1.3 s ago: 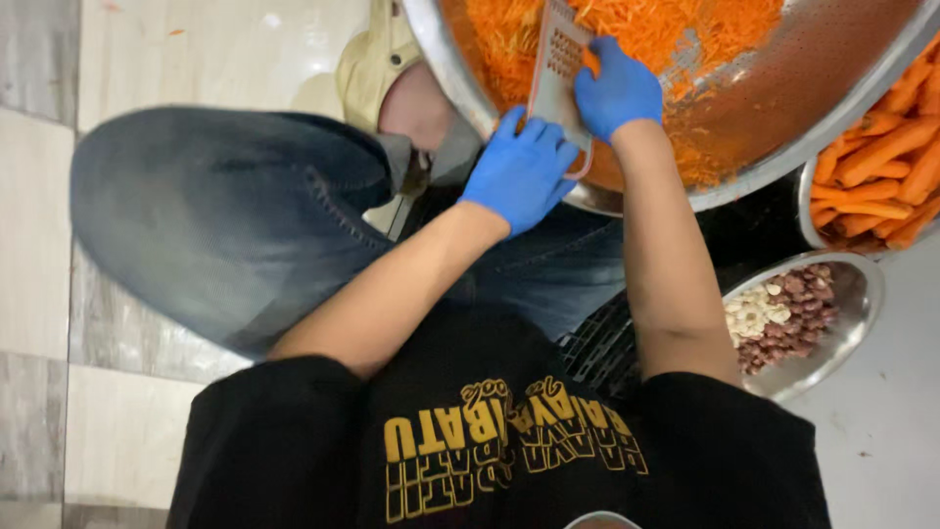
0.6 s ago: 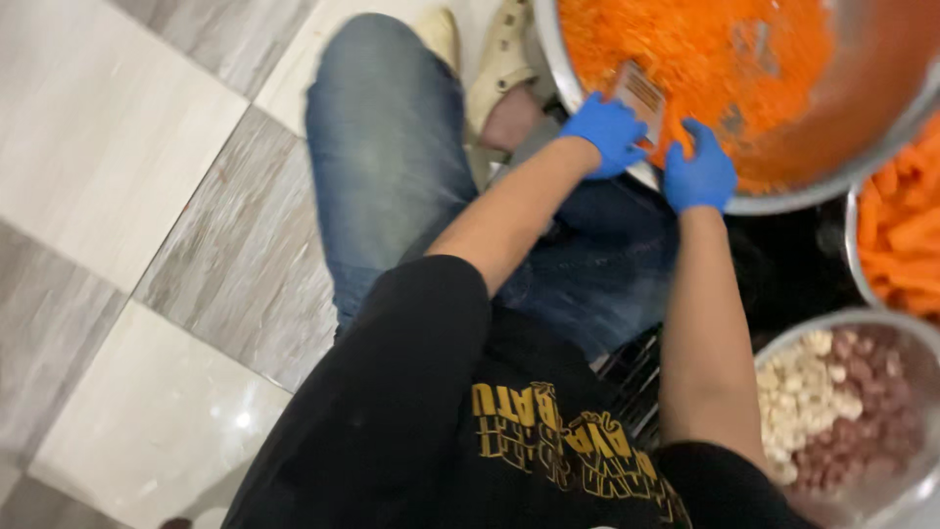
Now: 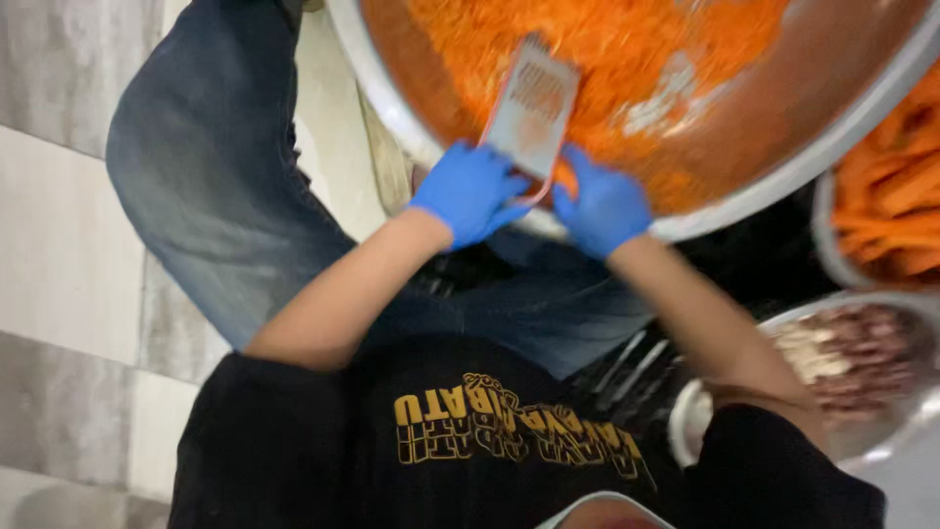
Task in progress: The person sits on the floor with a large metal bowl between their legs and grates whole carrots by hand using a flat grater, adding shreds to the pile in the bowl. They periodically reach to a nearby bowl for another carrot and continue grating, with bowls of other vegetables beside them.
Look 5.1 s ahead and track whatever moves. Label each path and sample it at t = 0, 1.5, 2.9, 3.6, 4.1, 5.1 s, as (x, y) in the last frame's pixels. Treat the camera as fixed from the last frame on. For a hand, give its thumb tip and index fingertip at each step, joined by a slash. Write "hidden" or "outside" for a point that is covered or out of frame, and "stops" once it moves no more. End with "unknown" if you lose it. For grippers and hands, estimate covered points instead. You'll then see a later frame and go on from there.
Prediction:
flat metal grater: (530, 113) (550, 123) (555, 125) (566, 126) stops
carrot piece: (564, 178) (587, 86) (591, 116) (599, 104) (599, 106) (607, 91)
left hand: (525, 209)/(525, 195) (573, 225)/(557, 228) (580, 231)/(570, 235) (584, 232)/(578, 235) stops
right hand: (556, 191)/(569, 151) (581, 106)/(607, 96) (588, 120)/(616, 108) (591, 122)/(616, 118) (590, 118)/(617, 115) (594, 103)/(620, 103)

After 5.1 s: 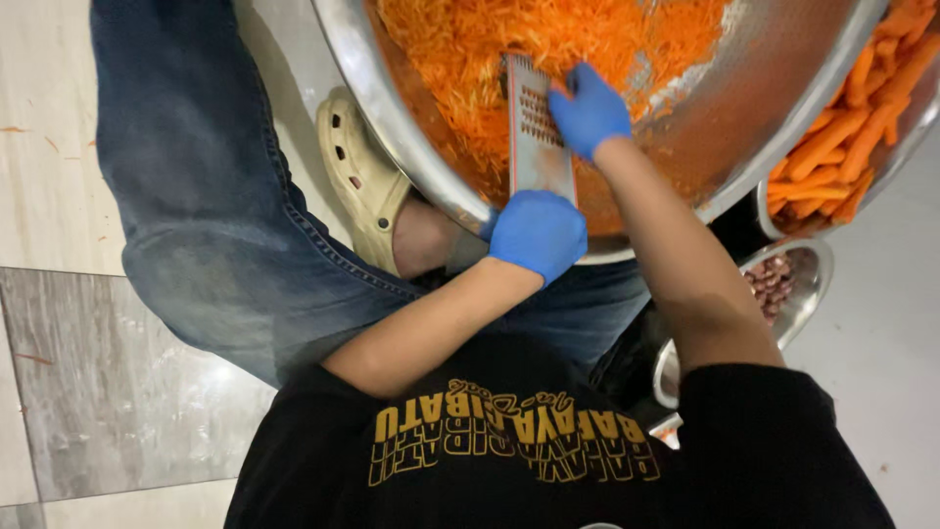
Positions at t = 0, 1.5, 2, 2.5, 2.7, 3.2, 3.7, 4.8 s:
carrot piece: (560, 88) (556, 78) hidden hidden hidden (544, 141) hidden hidden
right hand: (552, 102)/(570, 98) (546, 94)/(568, 75) (555, 114)/(568, 109) (551, 118)/(566, 110) (545, 145)/(559, 133) (541, 132)/(557, 132) (549, 126)/(564, 120) (551, 106)/(563, 105)

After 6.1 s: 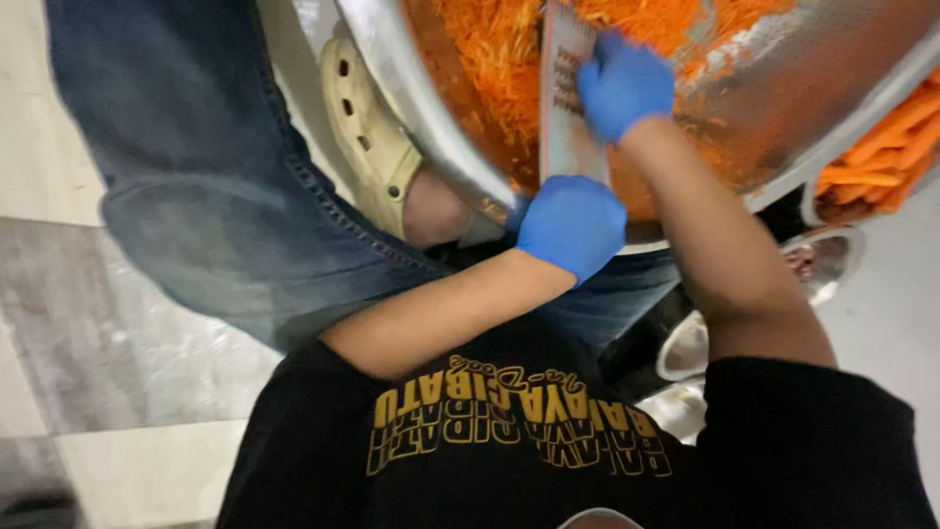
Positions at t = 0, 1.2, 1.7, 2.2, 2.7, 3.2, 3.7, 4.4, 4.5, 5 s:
flat metal grater: (568, 100) (573, 86) (567, 70) (570, 85) (575, 92) (571, 93) (564, 91) (567, 85) (566, 88) (564, 95)
left hand: (605, 221)/(597, 225) (604, 204)/(592, 205) (603, 188)/(582, 178) (602, 207)/(590, 208) (610, 216)/(601, 219) (604, 218)/(594, 219) stops
right hand: (593, 63)/(603, 60) (587, 20)/(600, 14) (592, 48)/(590, 45) (591, 24)/(596, 30) (602, 50)/(602, 52) (598, 44)/(597, 46) (583, 51)/(588, 58) (577, 83)/(579, 88) (578, 101)/(578, 99) (581, 74)/(585, 74)

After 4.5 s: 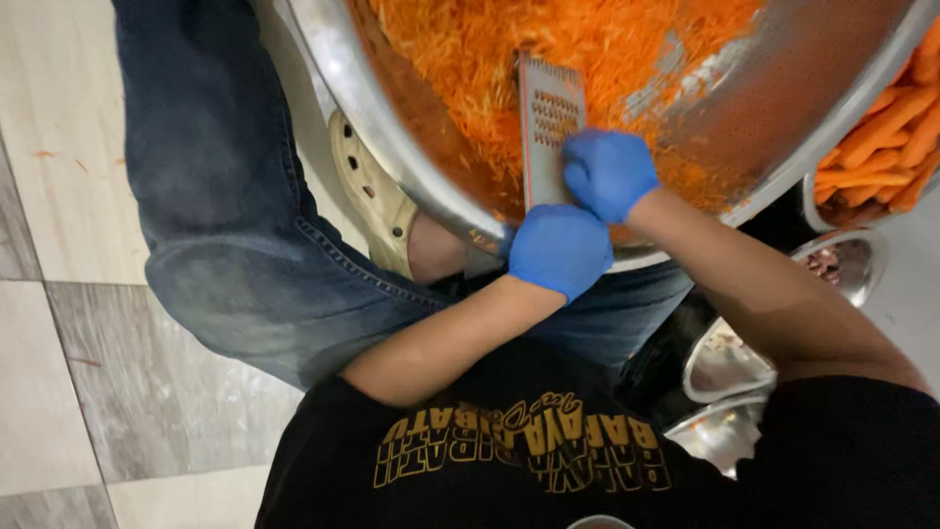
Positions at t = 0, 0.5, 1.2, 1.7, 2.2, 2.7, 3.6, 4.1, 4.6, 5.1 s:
right hand: (565, 142)/(566, 140) (566, 118)/(570, 118) (550, 100)/(561, 112) (560, 82)/(570, 104) (555, 66)/(564, 88) (551, 88)/(564, 105) (565, 82)/(576, 104) (571, 47)/(570, 67) (577, 102)/(585, 122) (570, 81)/(581, 90)

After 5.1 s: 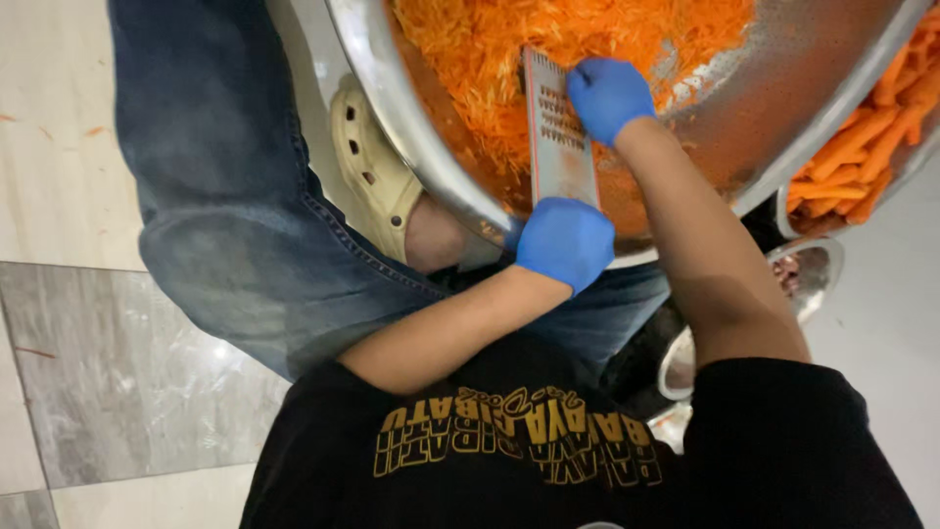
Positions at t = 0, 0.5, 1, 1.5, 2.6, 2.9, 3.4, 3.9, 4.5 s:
flat metal grater: (560, 132) (555, 134) (554, 131) (551, 129) (551, 136) (554, 129) (550, 131) (555, 111) (561, 129)
left hand: (598, 241)/(589, 242) (596, 242)/(587, 243) (597, 238)/(587, 238) (597, 240)/(586, 241) (596, 243)/(587, 244) (599, 243)/(591, 245) (595, 243)/(586, 246) (592, 209)/(575, 209) (566, 198)/(532, 196)
right hand: (565, 83)/(573, 93) (571, 94)/(579, 107) (561, 115)/(571, 129) (558, 109)/(569, 131) (563, 92)/(577, 113) (562, 125)/(575, 138) (551, 111)/(565, 122) (593, 3)/(600, 7) (789, 199)/(767, 207)

